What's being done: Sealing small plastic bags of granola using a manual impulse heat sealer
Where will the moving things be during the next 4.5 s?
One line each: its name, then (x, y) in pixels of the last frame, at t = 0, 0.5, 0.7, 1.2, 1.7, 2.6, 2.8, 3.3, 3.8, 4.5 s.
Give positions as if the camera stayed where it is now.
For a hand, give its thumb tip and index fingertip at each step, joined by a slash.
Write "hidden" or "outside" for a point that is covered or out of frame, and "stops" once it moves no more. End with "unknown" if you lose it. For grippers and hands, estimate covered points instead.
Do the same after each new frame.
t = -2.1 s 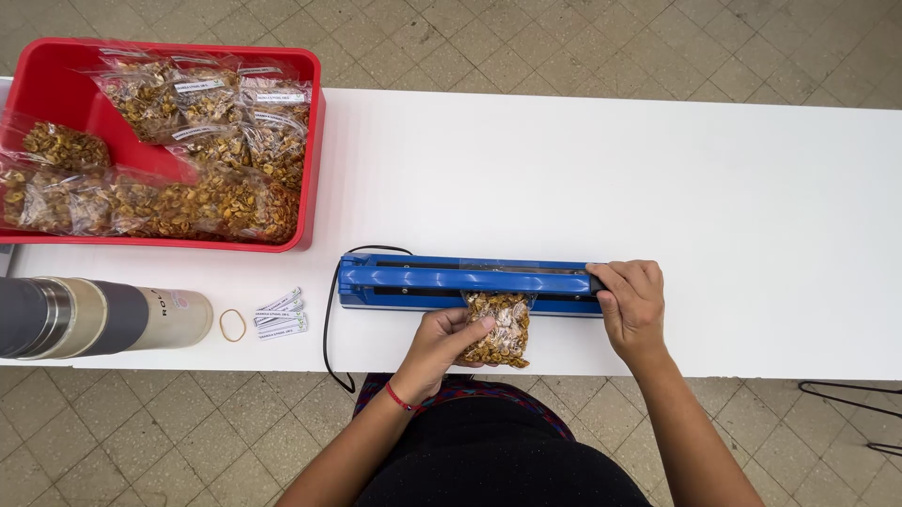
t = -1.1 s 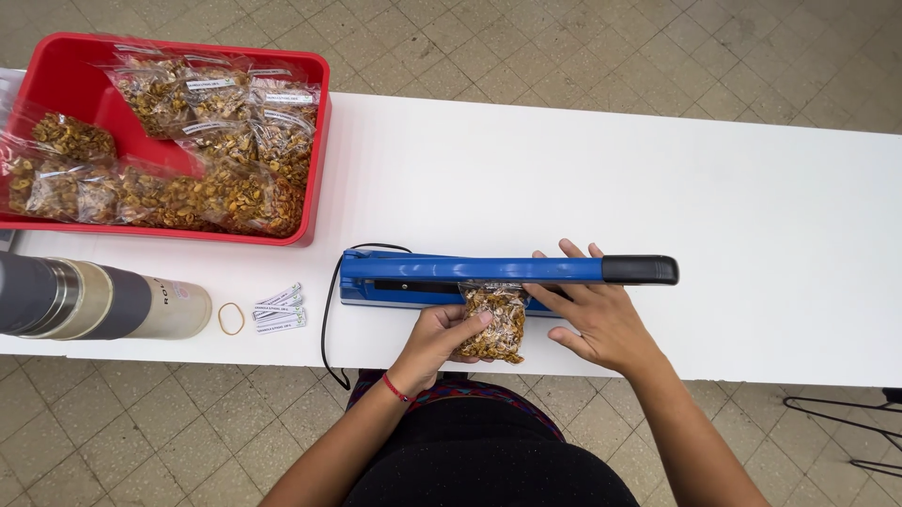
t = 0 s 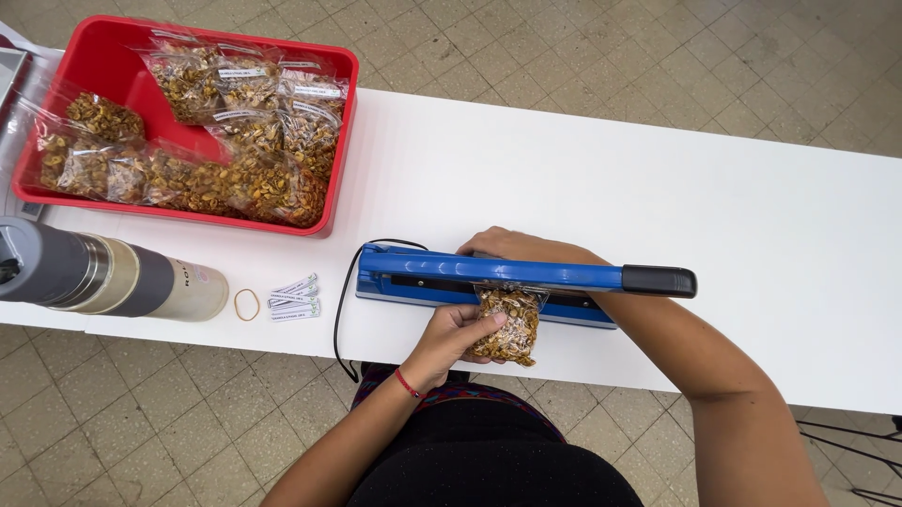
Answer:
small clear bag of granola: (507, 323) (511, 323) (510, 322) (511, 324) (491, 333) (480, 323) (480, 323) (480, 323) (485, 325) (498, 325)
white printed paper label strip: hidden hidden hidden hidden hidden hidden (270, 300) (290, 301) (516, 344) (495, 318)
left hand: (513, 316)/(505, 330) (512, 314)/(506, 328) (511, 315)/(507, 326) (513, 334)/(507, 332) (494, 361)/(489, 315) (275, 304)/(261, 290) (272, 303)/(266, 296) (275, 300)/(271, 302) (454, 324)/(457, 302) (474, 324)/(468, 327)
right hand: (473, 282)/(456, 258) (553, 289)/(542, 271) (548, 283)/(551, 275) (548, 287)/(550, 289) (530, 323)/(529, 321) (302, 360)/(291, 333) (295, 351)/(294, 322) (305, 324)/(306, 294) (521, 350)/(521, 347) (515, 318)/(519, 328)

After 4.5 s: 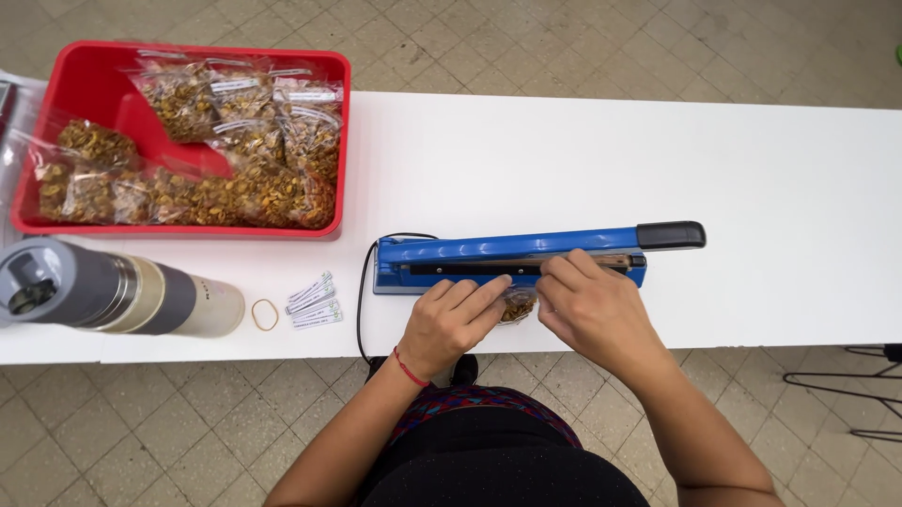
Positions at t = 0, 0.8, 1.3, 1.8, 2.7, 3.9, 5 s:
small clear bag of granola: (517, 304) (511, 306) (498, 314) (526, 309) stops
white printed paper label strip: (523, 290) (518, 291) (521, 285) (524, 280) (528, 266) stops
left hand: (503, 299)/(497, 303) (510, 297)/(509, 298) (507, 322)/(510, 287) (547, 340)/(528, 318) (532, 323)/(527, 302) (551, 319)/(527, 307) (550, 321)/(527, 303)
right hand: (542, 288)/(548, 297) (535, 298)/(527, 294) (529, 309)/(524, 311) (546, 282)/(542, 279) (785, 219)/(713, 200) (642, 240)/(621, 246) (721, 240)/(662, 215)

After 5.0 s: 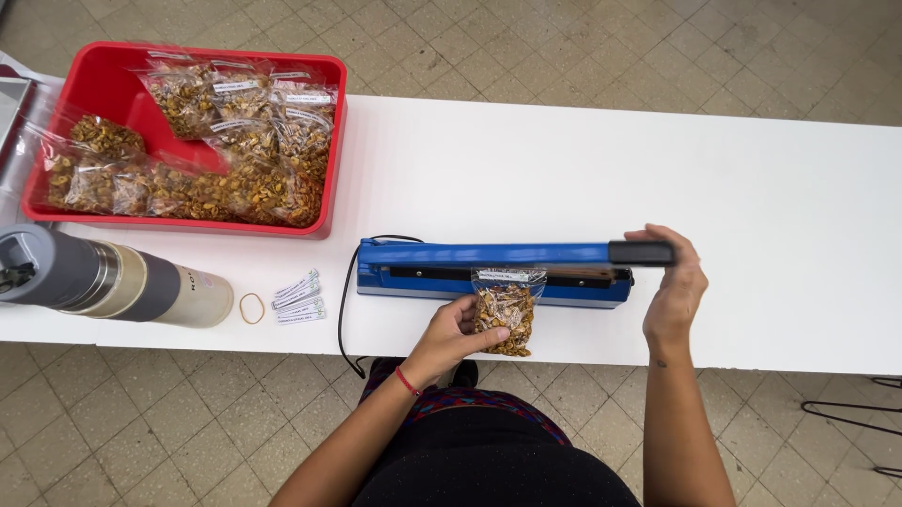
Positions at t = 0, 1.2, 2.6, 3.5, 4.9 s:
small clear bag of granola: (506, 313) (500, 318) (505, 320) (515, 363) (134, 99)
white printed paper label strip: (503, 276) (496, 279) (500, 279) (530, 337) hidden
left hand: (519, 333)/(501, 313) (511, 324)/(499, 311) (505, 334)/(501, 321) (510, 388)/(508, 343) (255, 347)/(288, 329)
right hand: (698, 259)/(644, 231) (499, 291)/(500, 242) (531, 267)/(545, 250) (507, 317)/(509, 317) (154, 130)/(137, 87)

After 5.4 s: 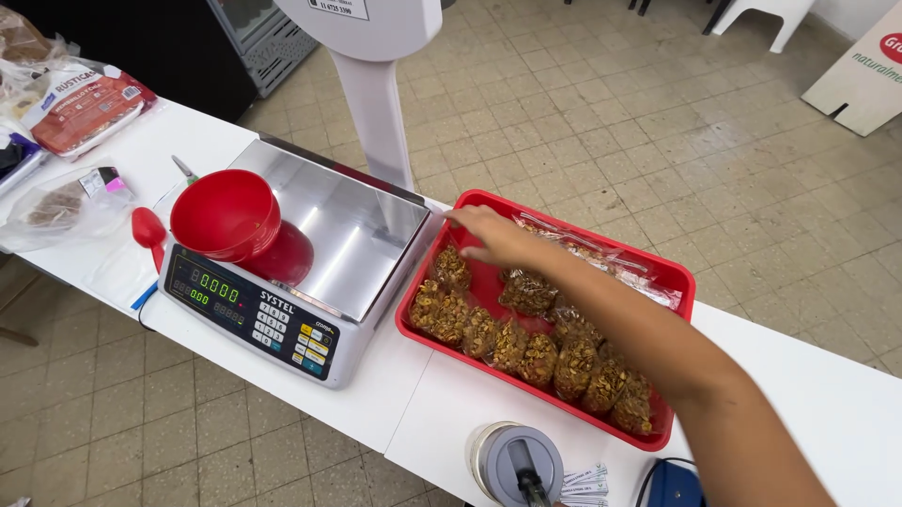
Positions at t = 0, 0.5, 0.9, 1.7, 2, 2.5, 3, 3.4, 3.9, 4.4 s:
small clear bag of granola: (450, 268) (520, 269) outside outside outside outside outside outside outside outside
right hand: (463, 254)/(445, 219) (528, 268)/(545, 261) outside outside outside outside outside outside outside outside

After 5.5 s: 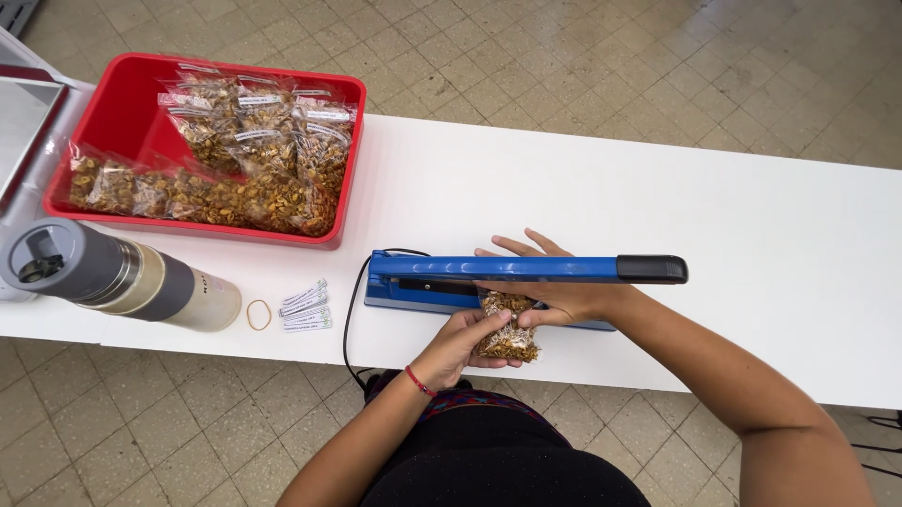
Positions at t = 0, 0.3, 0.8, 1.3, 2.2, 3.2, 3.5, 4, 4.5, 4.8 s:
right hand: (517, 333)/(477, 285) (530, 337)/(498, 282) (526, 324)/(490, 287) (525, 357)/(477, 284) (579, 344)/(553, 283) (600, 285)/(593, 265) (594, 289)/(584, 267) stops

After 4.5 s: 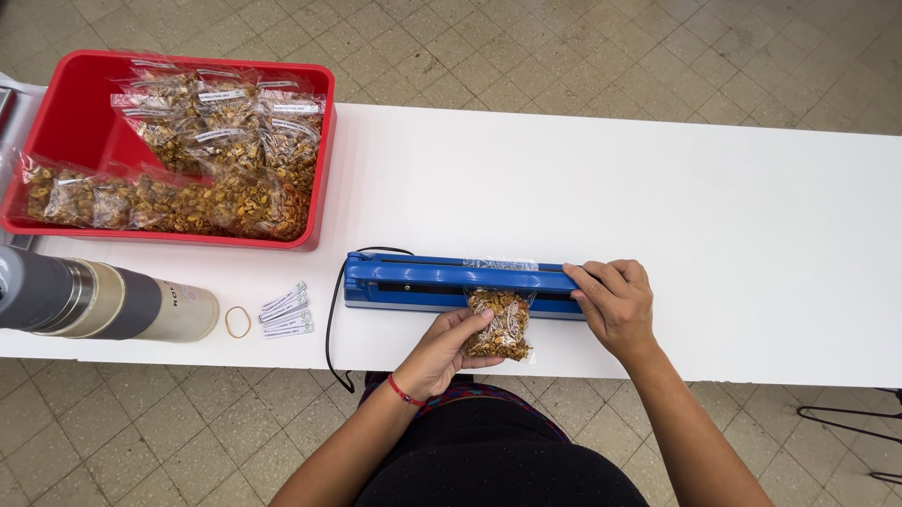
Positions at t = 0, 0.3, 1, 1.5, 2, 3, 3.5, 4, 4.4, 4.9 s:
left hand: (496, 308)/(493, 324) (493, 307)/(494, 322) (492, 308)/(489, 323) (495, 306)/(492, 323) (490, 309)/(491, 323) (489, 313)/(492, 326) (494, 312)/(494, 324) (493, 314)/(494, 324) (494, 319)/(497, 326) (506, 366)/(497, 323)
right hand: (574, 289)/(566, 262) (575, 289)/(565, 263) (666, 297)/(640, 245) (556, 362)/(540, 284) (557, 357)/(529, 282) (445, 287)/(433, 250) (522, 286)/(507, 260) (524, 287)/(530, 284) (523, 291)/(529, 288) (518, 322)/(519, 312)

